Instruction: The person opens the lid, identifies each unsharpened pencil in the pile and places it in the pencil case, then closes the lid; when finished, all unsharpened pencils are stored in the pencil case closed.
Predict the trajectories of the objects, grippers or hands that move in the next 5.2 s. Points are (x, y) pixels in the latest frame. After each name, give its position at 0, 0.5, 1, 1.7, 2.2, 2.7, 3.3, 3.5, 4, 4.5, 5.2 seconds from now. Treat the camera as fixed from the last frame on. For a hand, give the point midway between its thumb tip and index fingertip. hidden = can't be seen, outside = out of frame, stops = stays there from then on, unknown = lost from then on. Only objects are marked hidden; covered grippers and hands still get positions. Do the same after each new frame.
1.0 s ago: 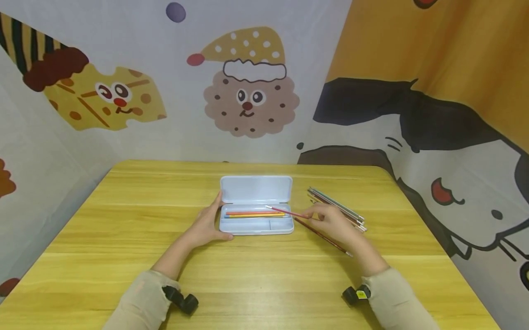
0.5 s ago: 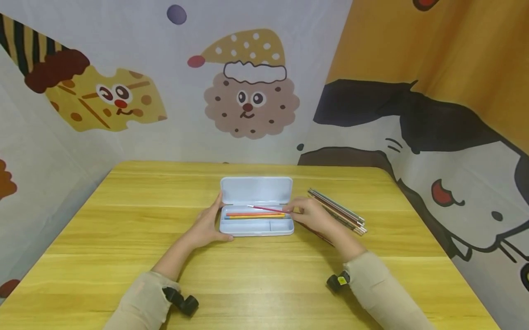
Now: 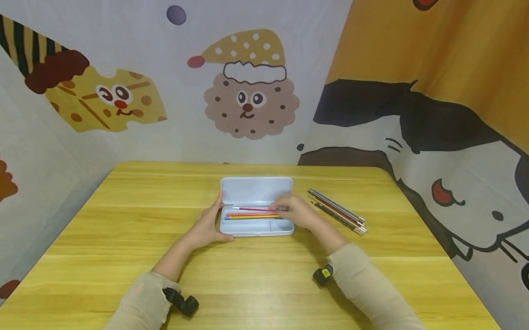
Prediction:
right hand: (274, 212) (268, 212) (265, 212) (280, 212) (305, 214) (333, 215) (352, 221) (355, 222) (357, 225) (357, 226) (356, 218)

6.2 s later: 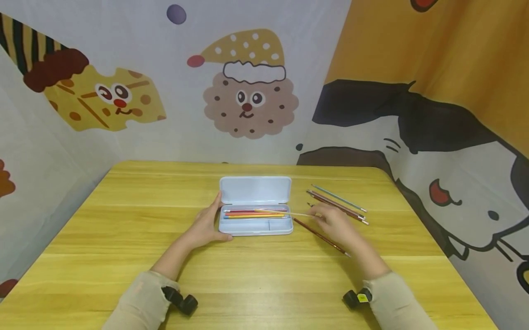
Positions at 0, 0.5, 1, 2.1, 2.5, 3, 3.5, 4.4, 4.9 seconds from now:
pale yellow pencil: (286, 213) (267, 215) (255, 216) stops
right hand: (312, 217) (294, 216) (282, 215) (276, 216) (289, 214) (319, 213) (345, 214) (360, 214) (359, 217)

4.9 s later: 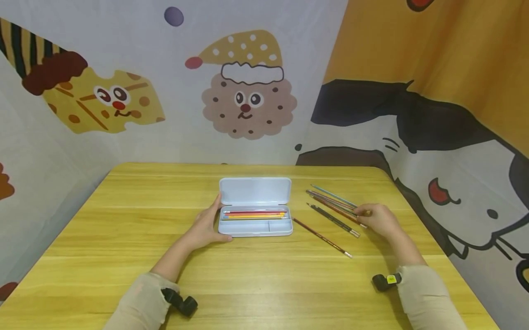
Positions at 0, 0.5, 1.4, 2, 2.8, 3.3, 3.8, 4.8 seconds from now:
dark gray pencil: (335, 204) (334, 206) (327, 206) (299, 211) (267, 213) (256, 214) (252, 216) (252, 217)
right hand: (358, 216) (359, 216) (355, 214) (329, 215) (297, 215) (285, 213) (279, 215) (280, 209)

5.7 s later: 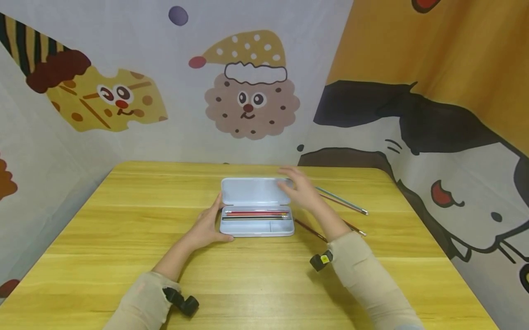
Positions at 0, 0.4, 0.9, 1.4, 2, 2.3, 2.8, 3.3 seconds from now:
light blue pencil case: (257, 209) (257, 209) (257, 211) (257, 214) (257, 219) stops
right hand: (279, 177) (276, 179) (278, 188) (279, 198) (279, 211) (279, 219) (276, 235) unknown

